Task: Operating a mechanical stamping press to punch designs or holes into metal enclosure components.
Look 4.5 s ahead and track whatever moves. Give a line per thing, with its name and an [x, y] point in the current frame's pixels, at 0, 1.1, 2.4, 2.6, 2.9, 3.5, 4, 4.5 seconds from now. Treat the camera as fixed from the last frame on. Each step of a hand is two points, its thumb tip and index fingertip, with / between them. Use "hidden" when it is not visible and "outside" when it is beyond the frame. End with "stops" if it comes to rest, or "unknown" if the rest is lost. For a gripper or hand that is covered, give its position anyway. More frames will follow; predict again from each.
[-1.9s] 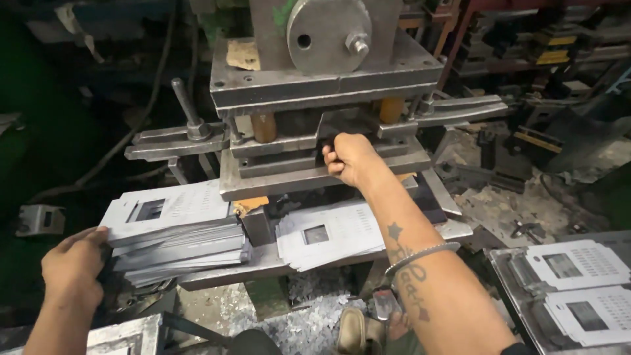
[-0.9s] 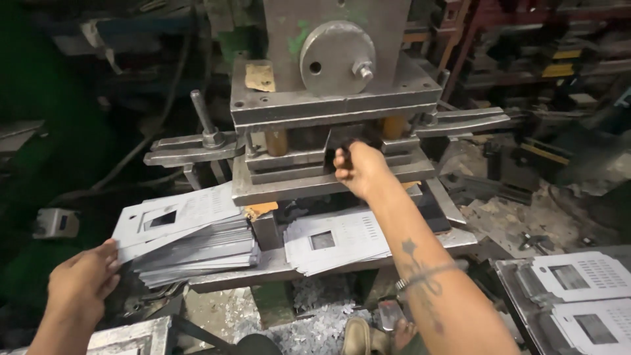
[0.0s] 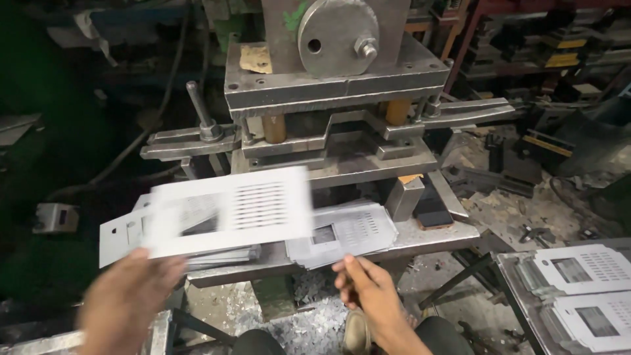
gray slotted metal panel: [229, 211] [349, 127] [349, 132] [347, 186] [341, 234] stops
gray slotted metal panel: [126, 235] [126, 235] [140, 252] [122, 255] [239, 220] [351, 129] stops
gray slotted metal panel: hidden hidden [174, 221] [174, 221] [174, 221] [174, 221] [174, 221] [192, 212]
right hand: [352, 260]/[339, 272] [347, 150]/[340, 147] [351, 148]/[346, 150] [377, 206]/[370, 210] [364, 258]/[356, 267] [344, 149]/[336, 152] stops

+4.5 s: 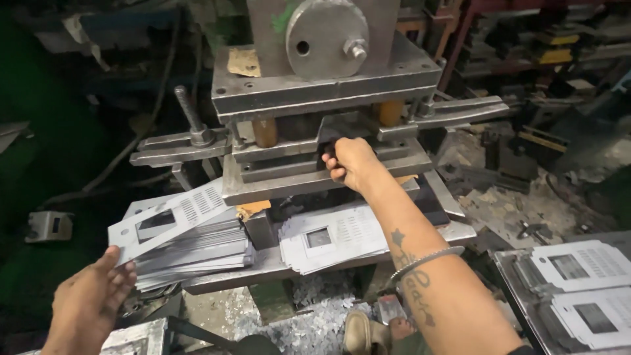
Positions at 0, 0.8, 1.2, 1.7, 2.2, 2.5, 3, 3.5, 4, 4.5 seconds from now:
gray slotted metal panel: [342, 127] [326, 149] [336, 230] [333, 234] [333, 234] [333, 234] [333, 234] [333, 234] hidden hidden
gray slotted metal panel: [174, 219] [143, 229] [230, 213] [330, 148] [346, 126] [340, 126] [342, 127] [339, 129] [334, 232] [331, 235]
gray slotted metal panel: hidden hidden [174, 217] [174, 217] [174, 217] [174, 217] [168, 221] [154, 230] [205, 226] [319, 154]
left hand: [110, 251]/[121, 262] [75, 280]/[86, 279] [149, 242]/[163, 243] [271, 188]/[285, 189] [169, 316]/[182, 313] [86, 289]/[125, 290] [104, 256]/[114, 264] [85, 276]/[102, 279] [129, 272]/[145, 271] [264, 189]/[277, 185]
right hand: [336, 150]/[328, 150] [344, 155]/[339, 159] [360, 254]/[352, 263] [333, 154]/[324, 157] [346, 148]/[337, 142] [335, 150]/[328, 146] [335, 150]/[329, 147] [335, 141]/[333, 144] [360, 253]/[352, 263] [338, 168]/[330, 177]

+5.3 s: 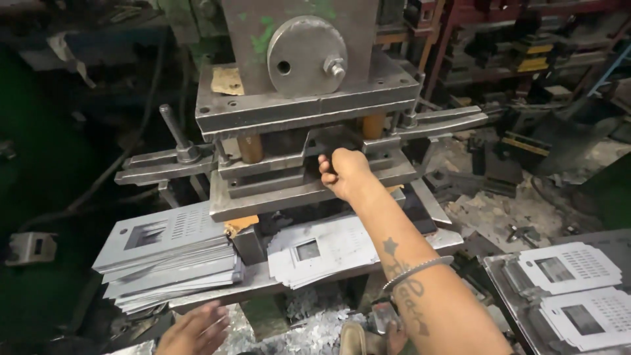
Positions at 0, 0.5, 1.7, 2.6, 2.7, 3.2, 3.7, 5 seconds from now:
gray slotted metal panel: [333, 139] [336, 137] [315, 168] [326, 247] stops
gray slotted metal panel: [163, 232] [169, 226] [119, 250] [311, 167] [321, 161] [318, 160] [330, 139] [331, 138]
left hand: [205, 307]/[216, 305] [110, 263]/[112, 285] outside/[12, 295] [261, 194]/[286, 194] [264, 207]/[291, 207] [237, 295]/[253, 292] [231, 325]/[241, 320] [91, 264]/[98, 272]
right hand: [334, 159]/[329, 152] [323, 157]/[320, 158] [339, 182]/[336, 186] [332, 180]/[322, 181] [330, 164]/[323, 171] [330, 159]/[328, 162] [326, 159]/[320, 153] [325, 158]/[319, 158]

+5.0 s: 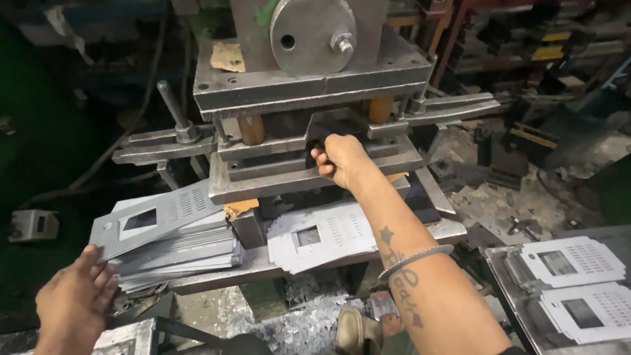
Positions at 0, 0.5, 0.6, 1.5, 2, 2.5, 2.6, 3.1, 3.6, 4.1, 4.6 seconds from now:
gray slotted metal panel: [332, 125] [333, 131] [332, 131] [326, 236] [326, 236] [326, 236] [326, 236] [326, 236] [326, 236] hidden hidden
gray slotted metal panel: [160, 217] [157, 219] [158, 222] [310, 185] [336, 124] [338, 127] [336, 125] [335, 126] [333, 128] [336, 219] [324, 235]
gray slotted metal panel: hidden hidden hidden [162, 218] [162, 218] [162, 218] [162, 218] [157, 219] [155, 220] [63, 224] [326, 184]
left hand: [87, 250]/[94, 259] [78, 251]/[89, 264] [83, 251]/[91, 263] [235, 208]/[254, 208] [237, 250]/[256, 247] [101, 313]/[117, 311] [83, 300]/[107, 300] [87, 251]/[100, 257] [78, 254]/[91, 260] outside/[18, 271] [255, 206]/[272, 204]
right hand: [326, 147]/[319, 146] [329, 147]/[319, 144] [328, 143]/[319, 141] [341, 229]/[329, 233] [330, 143]/[320, 142] [331, 151]/[325, 146] [329, 149]/[324, 146] [323, 143]/[319, 142] [328, 142]/[322, 137] [362, 240]/[357, 248] [340, 220]/[329, 222]

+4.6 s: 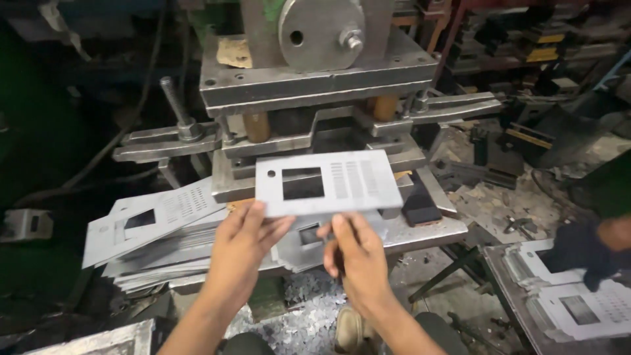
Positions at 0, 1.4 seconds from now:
gray slotted metal panel: [325, 182] [336, 126]
left hand: [254, 205]/[272, 203] [79, 255]/[86, 259]
right hand: [339, 218]/[328, 221] [325, 143]/[320, 143]

